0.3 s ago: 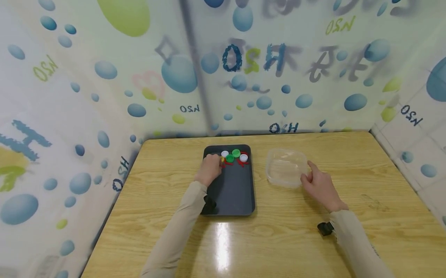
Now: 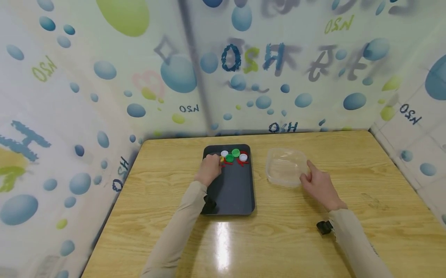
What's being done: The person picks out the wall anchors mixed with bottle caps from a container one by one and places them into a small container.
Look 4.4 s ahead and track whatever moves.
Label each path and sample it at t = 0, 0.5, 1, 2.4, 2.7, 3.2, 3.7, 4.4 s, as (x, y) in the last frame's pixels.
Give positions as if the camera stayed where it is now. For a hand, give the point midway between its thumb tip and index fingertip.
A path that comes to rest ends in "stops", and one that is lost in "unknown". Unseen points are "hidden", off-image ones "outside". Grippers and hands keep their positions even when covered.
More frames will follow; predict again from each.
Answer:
red wall anchor: hidden hidden hidden (256, 158) (261, 155) (275, 160) (278, 163) (277, 177)
left hand: (216, 166) (216, 166) (223, 163) (250, 158) (255, 156) (269, 161) (273, 163) (274, 165)

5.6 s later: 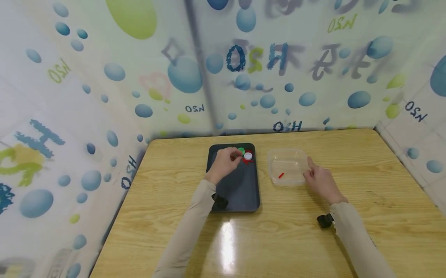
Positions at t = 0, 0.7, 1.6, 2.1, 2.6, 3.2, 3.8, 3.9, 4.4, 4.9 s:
red wall anchor: hidden hidden hidden (235, 161) (235, 162) (236, 157) (250, 156) (253, 156) (259, 160) (262, 163)
left hand: (238, 156) (232, 159) (231, 160) (230, 160) (231, 161) (233, 157) (245, 156) (248, 155) (255, 161) (257, 163)

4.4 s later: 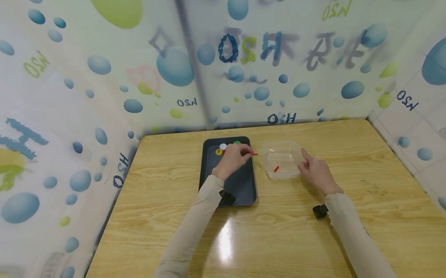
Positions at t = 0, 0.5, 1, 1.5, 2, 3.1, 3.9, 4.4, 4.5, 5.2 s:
red wall anchor: (254, 154) (257, 157) (270, 156) (278, 155) (284, 156) (276, 167) stops
left hand: (250, 155) (253, 157) (265, 157) (273, 155) (279, 156) (253, 147) (233, 153) (225, 156) (224, 156) (220, 155)

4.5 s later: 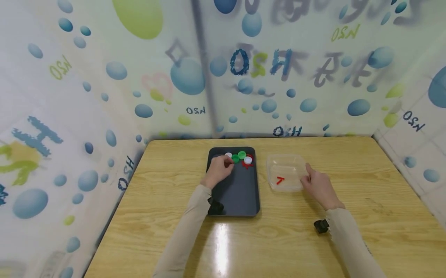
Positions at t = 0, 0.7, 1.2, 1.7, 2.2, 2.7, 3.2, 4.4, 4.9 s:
red wall anchor: hidden hidden (230, 161) (229, 160) (228, 159) (233, 157) (244, 158) (267, 160) (275, 162)
left hand: (230, 164) (225, 163) (227, 162) (226, 161) (225, 160) (229, 157) (239, 159) (262, 159) (270, 162)

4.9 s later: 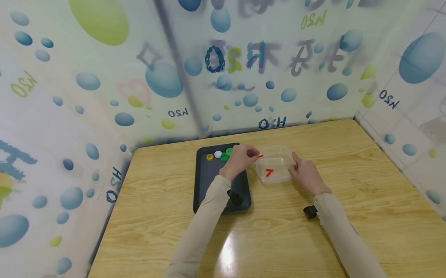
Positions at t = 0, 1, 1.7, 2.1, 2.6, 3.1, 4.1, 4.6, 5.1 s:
red wall anchor: (261, 156) (272, 160) (266, 168) stops
left hand: (256, 156) (269, 157) (258, 153) (247, 153) (239, 153) (233, 158) (233, 160) stops

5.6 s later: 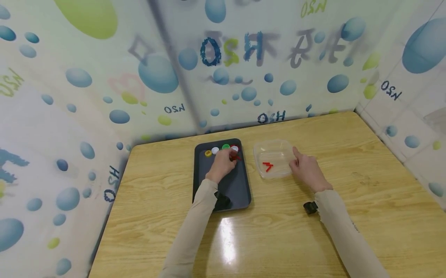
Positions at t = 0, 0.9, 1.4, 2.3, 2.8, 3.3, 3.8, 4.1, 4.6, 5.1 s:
red wall anchor: (236, 158) (237, 157) (239, 153) (250, 151) (256, 151) (264, 152) (270, 154) (273, 162) (276, 163) (276, 163)
left hand: (234, 157) (233, 154) (236, 151) (248, 151) (254, 150) (263, 151) (268, 153) (270, 153) (263, 152) (253, 149)

